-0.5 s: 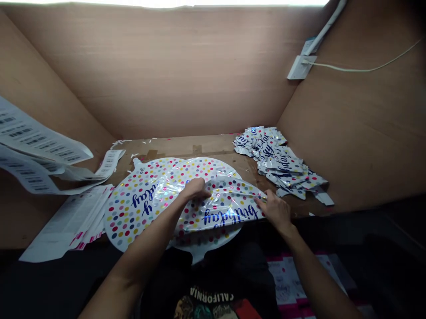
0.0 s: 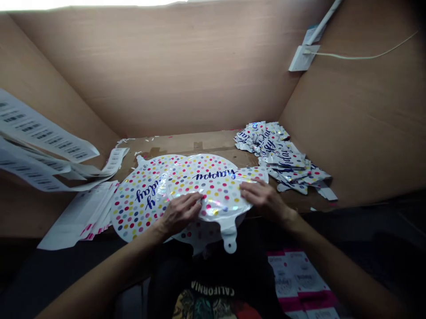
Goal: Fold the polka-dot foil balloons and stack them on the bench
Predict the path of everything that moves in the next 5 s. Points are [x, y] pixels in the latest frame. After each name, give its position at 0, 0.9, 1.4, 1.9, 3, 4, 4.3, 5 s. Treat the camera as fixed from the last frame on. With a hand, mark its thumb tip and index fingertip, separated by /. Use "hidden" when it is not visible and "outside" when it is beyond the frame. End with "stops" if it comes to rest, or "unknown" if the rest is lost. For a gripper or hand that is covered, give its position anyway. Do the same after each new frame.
polka-dot birthday foil balloon: [221, 195] [227, 193] [223, 206] [219, 202] hidden [294, 162] stops
polka-dot birthday foil balloon: [196, 177] [196, 177] [196, 177] [196, 177] [196, 177] [195, 198] [195, 198] [187, 196]
left hand: [196, 207]/[201, 209] [221, 189]/[218, 190] [208, 203]/[213, 204] [210, 204]/[211, 204] [198, 229]/[200, 220] [194, 233]/[194, 219] [192, 204]/[184, 211] [186, 216]/[193, 213]
right hand: [247, 197]/[239, 196] [252, 189]/[257, 186] [226, 193]/[224, 193] [225, 191]/[224, 186] unknown

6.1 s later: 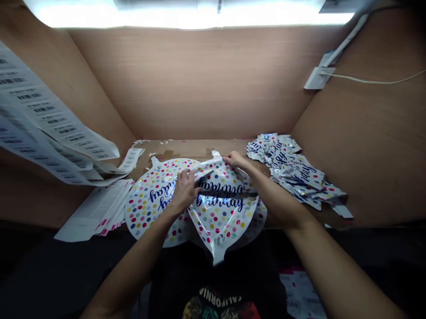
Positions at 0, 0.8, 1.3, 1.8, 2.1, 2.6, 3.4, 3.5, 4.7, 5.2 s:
polka-dot birthday foil balloon: [222, 180] [222, 181] [239, 198] [246, 198] [243, 176] [229, 198] [243, 207] [243, 210] [240, 211] [311, 168]
left hand: [201, 188]/[199, 176] [207, 182]/[204, 174] [213, 180]/[206, 171] [232, 185]/[227, 185] [219, 185]/[219, 186] [204, 201]/[202, 206] [237, 199]/[234, 198] [234, 204]/[230, 204] [231, 227]/[230, 205] [222, 228]/[230, 227]
right hand: [222, 160]/[227, 164] [250, 179]/[253, 180] [284, 208]/[288, 211] [270, 192]/[277, 175] [265, 181]/[258, 180] [253, 206]/[254, 210] unknown

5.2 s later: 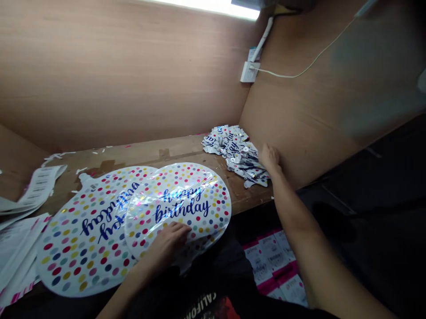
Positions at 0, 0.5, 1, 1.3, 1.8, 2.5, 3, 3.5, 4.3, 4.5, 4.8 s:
polka-dot birthday foil balloon: [181, 208] [188, 197] [174, 212] [168, 200] [181, 183] [181, 188] [203, 205] [197, 189] [196, 206] [199, 211] [192, 219]
left hand: [184, 237]/[193, 232] [183, 244]/[187, 232] [188, 219]/[178, 229] [167, 188]/[166, 193] [161, 196]/[154, 185] [165, 192]/[164, 181] [185, 190]/[175, 182] [181, 189]/[180, 193] [183, 204]/[178, 199] [191, 206]/[184, 208] [185, 214]/[184, 212]
right hand: [259, 149]/[264, 145] [240, 168]/[241, 157] [220, 190]/[220, 167] [202, 191]/[205, 195] [202, 174]/[213, 176] [215, 180]/[219, 181] [244, 198]/[248, 199] [226, 180]/[222, 169] [215, 202]/[218, 203] [224, 196]/[227, 193] [199, 207]/[198, 212]

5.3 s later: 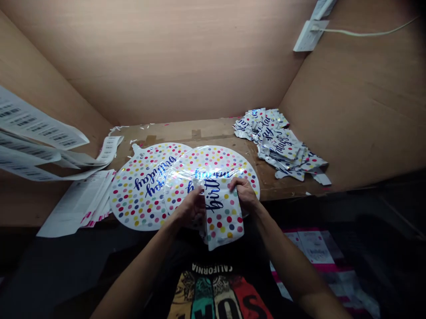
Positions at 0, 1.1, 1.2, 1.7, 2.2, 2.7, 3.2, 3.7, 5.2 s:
polka-dot birthday foil balloon: [222, 208] [294, 137] [290, 148] stops
polka-dot birthday foil balloon: [210, 179] [210, 179] [210, 179] [212, 179] [206, 183] [200, 185] [191, 181] [202, 166] [236, 184]
left hand: [209, 191]/[212, 200] [203, 205]/[210, 202] [204, 213]/[208, 210] [208, 201]/[204, 204] [208, 191]/[203, 199] [208, 202]/[206, 193] [198, 198]/[204, 197] [194, 186]/[199, 179] [217, 179]/[210, 174]
right hand: [232, 187]/[230, 188] [296, 132]/[302, 133] [293, 136]/[306, 131] [237, 188]/[237, 177] [223, 200]/[223, 192] [225, 198]/[227, 201] [216, 195]/[224, 196] [217, 148]/[227, 151] [268, 186]/[274, 185]

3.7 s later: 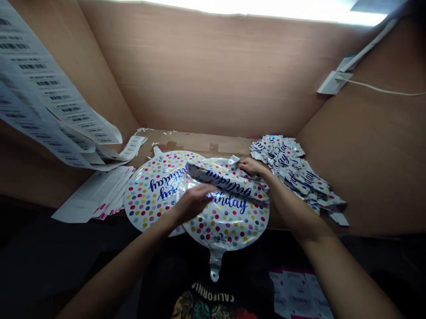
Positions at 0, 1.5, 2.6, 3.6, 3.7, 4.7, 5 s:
polka-dot birthday foil balloon: [228, 180] [247, 204] [230, 203] [245, 236] [242, 224] [236, 211] [313, 173]
left hand: [212, 197]/[218, 191] [230, 194]/[224, 189] [206, 196]/[201, 197] [232, 205]/[230, 204] [227, 200]/[229, 202] [226, 220]/[228, 195] [220, 230]/[229, 215]
right hand: [235, 165]/[244, 169] [282, 213]/[288, 213] [254, 205]/[257, 209] [245, 207]/[248, 209] [246, 203]/[250, 205] [244, 200]/[242, 201] [322, 161]/[316, 166]

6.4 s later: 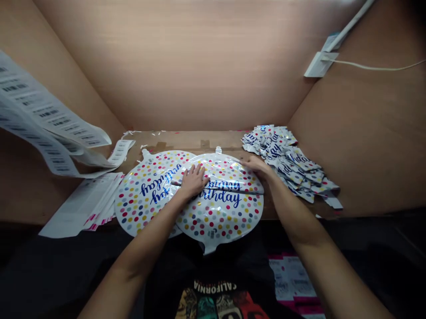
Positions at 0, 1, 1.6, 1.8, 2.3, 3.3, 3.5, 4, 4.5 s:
polka-dot birthday foil balloon: [220, 175] [244, 193] [230, 178] [237, 183] [227, 200] [251, 221] [250, 233] [232, 221] [237, 219]
left hand: [210, 177]/[206, 169] [223, 183]/[221, 176] [203, 176]/[200, 176] [196, 184]/[200, 184] [192, 202]/[192, 208] unknown
right hand: [239, 165]/[247, 172] [267, 191]/[274, 182] [244, 169]/[242, 170] [256, 183]/[250, 184] [250, 202]/[250, 204] [242, 205]/[237, 200] [245, 208]/[244, 208] [236, 212]/[231, 205] [235, 203]/[231, 201]

